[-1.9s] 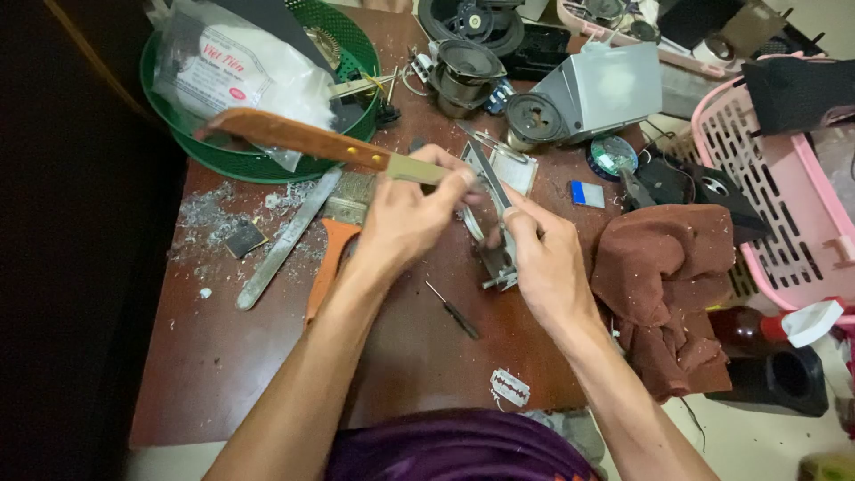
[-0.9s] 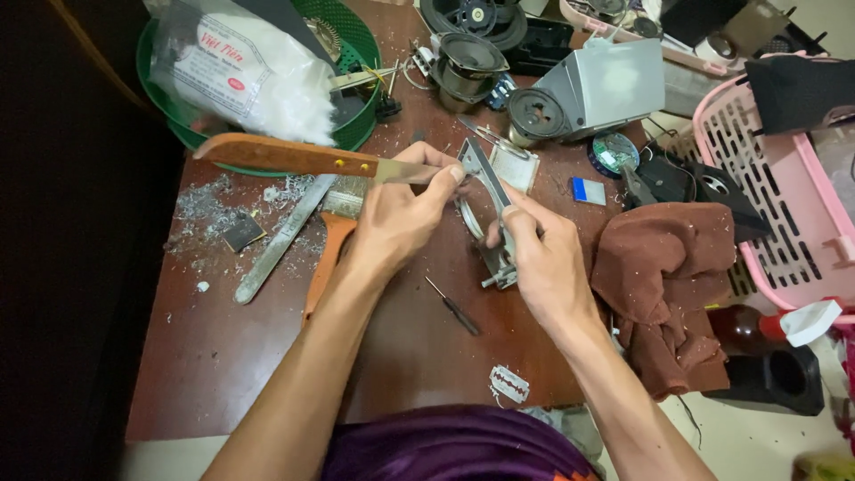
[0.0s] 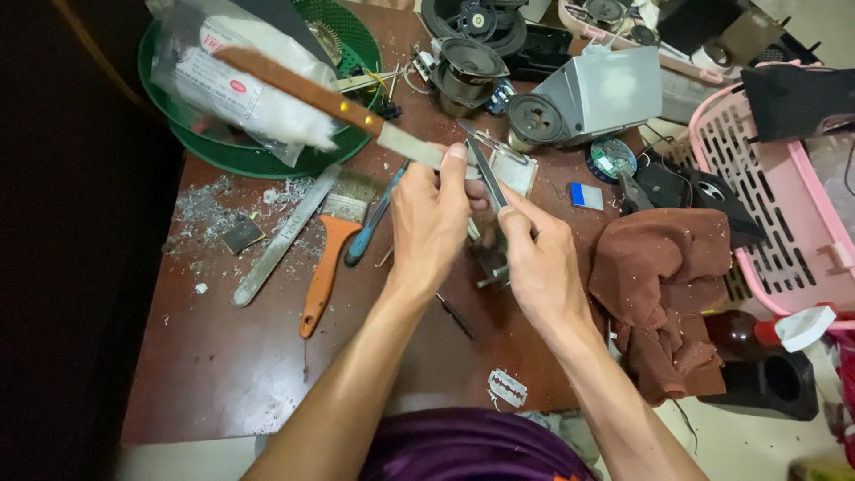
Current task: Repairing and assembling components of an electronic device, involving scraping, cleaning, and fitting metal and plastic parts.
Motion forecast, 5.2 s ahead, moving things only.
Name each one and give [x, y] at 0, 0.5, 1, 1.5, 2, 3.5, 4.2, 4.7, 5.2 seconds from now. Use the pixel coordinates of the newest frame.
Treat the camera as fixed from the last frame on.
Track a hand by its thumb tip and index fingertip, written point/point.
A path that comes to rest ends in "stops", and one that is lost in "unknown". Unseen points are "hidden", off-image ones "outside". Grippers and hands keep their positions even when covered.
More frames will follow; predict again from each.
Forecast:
wooden-handled knife: [361, 119] [352, 132] [357, 133] [358, 141] [376, 211] [359, 150] [367, 153] [376, 156] [379, 203]
grey plastic speaker faceplate: [490, 214] [486, 210] [487, 208] [487, 206] stops
left hand: [455, 146]/[467, 164] [451, 149]/[466, 166] [457, 155]/[469, 168] [459, 156]/[468, 171] [465, 173]/[472, 174] [465, 161]/[468, 169] [473, 163]/[470, 166] [481, 165]/[477, 167] [474, 173]/[473, 176]
right hand: [510, 210]/[491, 175] [506, 208]/[491, 171] [504, 205]/[488, 169] [505, 202]/[492, 170] stops

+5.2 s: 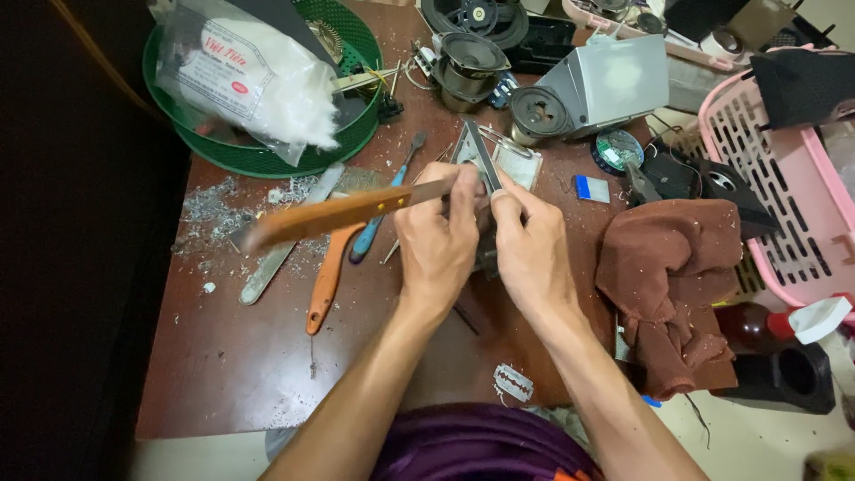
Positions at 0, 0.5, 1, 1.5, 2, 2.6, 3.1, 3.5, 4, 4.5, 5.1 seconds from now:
wooden-handled knife: [377, 204] [374, 189] [386, 218] [381, 213] [409, 265] [419, 278] [419, 257] [430, 276] [431, 283] [429, 282] [433, 272]
left hand: [471, 172]/[470, 175] [469, 170]/[469, 168] [481, 185]/[479, 184] [466, 170]/[467, 171] [476, 190]/[471, 179] [478, 202]/[483, 182] [482, 196]/[488, 184] [484, 204]/[489, 191] [481, 212]/[488, 189] [481, 210]/[490, 183] [490, 202]/[491, 186]

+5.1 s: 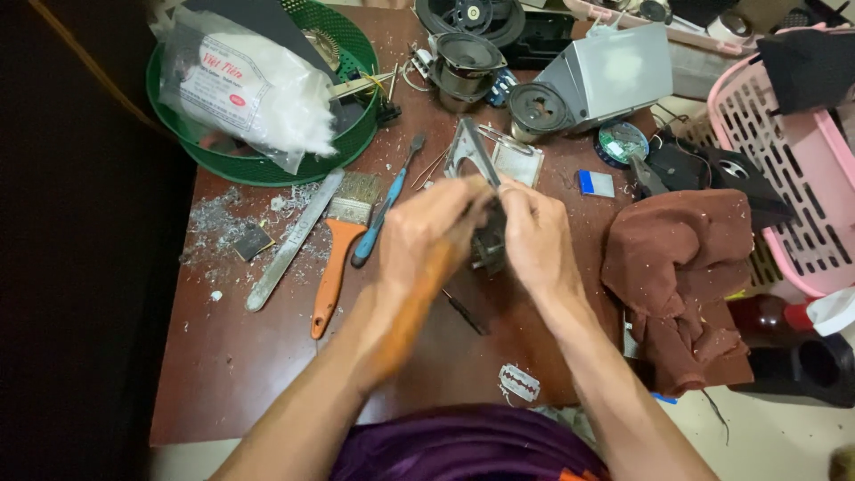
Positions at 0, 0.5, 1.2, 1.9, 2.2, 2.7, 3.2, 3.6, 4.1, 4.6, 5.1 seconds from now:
wooden-handled knife: [432, 274] [362, 117] [357, 114] [353, 156] [370, 163] [376, 148] [393, 141] [399, 138] [389, 143] [393, 152] [387, 166]
grey plastic speaker faceplate: [485, 195] [486, 196] [483, 199] [508, 202] [516, 211] [515, 212] [514, 211] stops
left hand: [486, 201]/[486, 185] [466, 143]/[462, 151] [454, 144]/[455, 152] [473, 163]/[469, 171] [480, 168]/[482, 172] [479, 153]/[481, 170] [485, 158]/[484, 176] [492, 162]/[489, 177] [486, 159]/[485, 185] [482, 158]/[479, 176] [478, 162]/[480, 168]
right hand: [512, 191]/[496, 176] [506, 186]/[474, 195] [500, 192]/[475, 168] [526, 196]/[513, 180] [540, 204]/[522, 205] [529, 206]/[515, 208] [525, 209]/[518, 212] [527, 206]/[521, 212] [521, 207]/[521, 209] stops

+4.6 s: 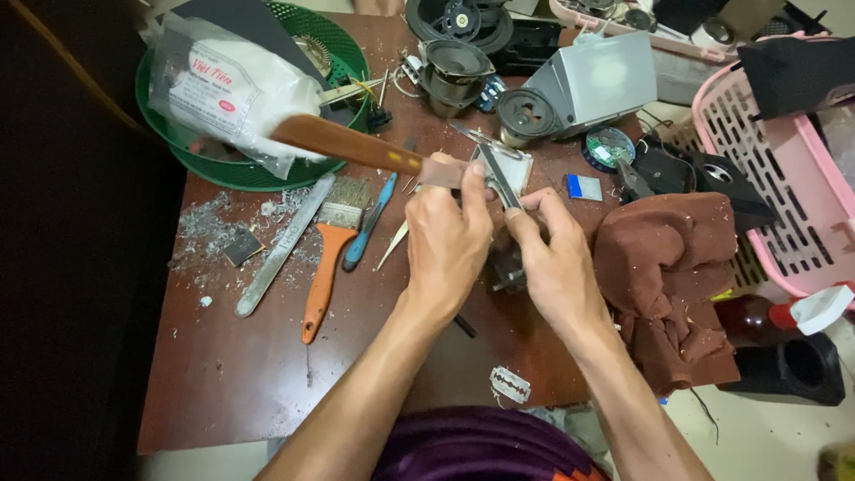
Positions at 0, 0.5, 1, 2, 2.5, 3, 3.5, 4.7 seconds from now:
wooden-handled knife: [390, 158] [384, 172] [379, 168] [380, 127] [372, 121] [375, 123] [380, 123] [372, 118]
left hand: [476, 164]/[474, 182] [474, 168]/[475, 174] [473, 166]/[471, 181] [474, 160]/[473, 184] [464, 151]/[464, 173] [469, 152]/[465, 175] [476, 157]/[471, 175] [464, 153]/[462, 170]

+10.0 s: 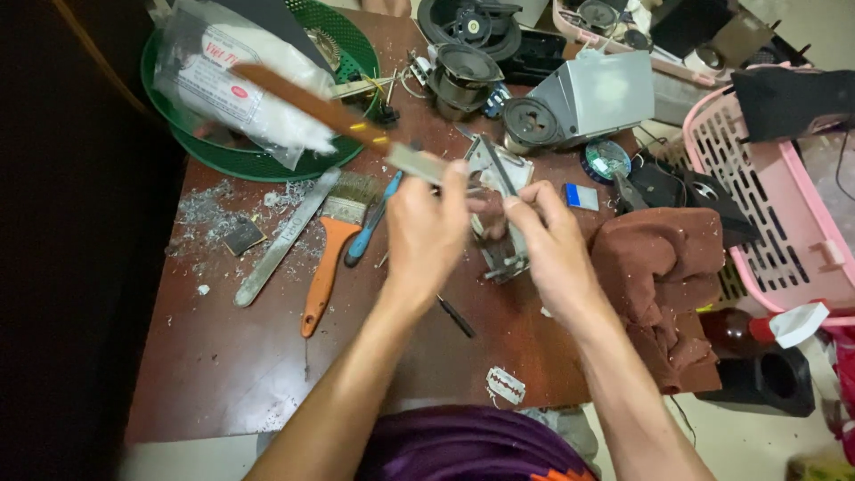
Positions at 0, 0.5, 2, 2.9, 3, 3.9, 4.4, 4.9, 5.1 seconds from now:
wooden-handled knife: [363, 134] [351, 195] [357, 156] [360, 150] [360, 150] [370, 153] [377, 148] [392, 153] [373, 168]
grey plastic speaker faceplate: [498, 208] [500, 209] [503, 204] [502, 201] [503, 201] [508, 193] [510, 192] [512, 195] [502, 218]
left hand: [460, 163]/[464, 179] [443, 187]/[453, 214] [483, 174]/[466, 172] [485, 170]/[469, 170] [488, 171]/[473, 167] [487, 163]/[478, 163] [493, 153]/[484, 155] [509, 165]/[496, 169] [486, 166]/[475, 174]
right hand: [511, 202]/[505, 213] [521, 205]/[509, 211] [510, 199]/[517, 206] [506, 197]/[511, 203] [507, 197]/[513, 200] [519, 181]/[514, 197] [525, 175]/[514, 190] [537, 174]/[526, 187] [527, 190]/[504, 201]

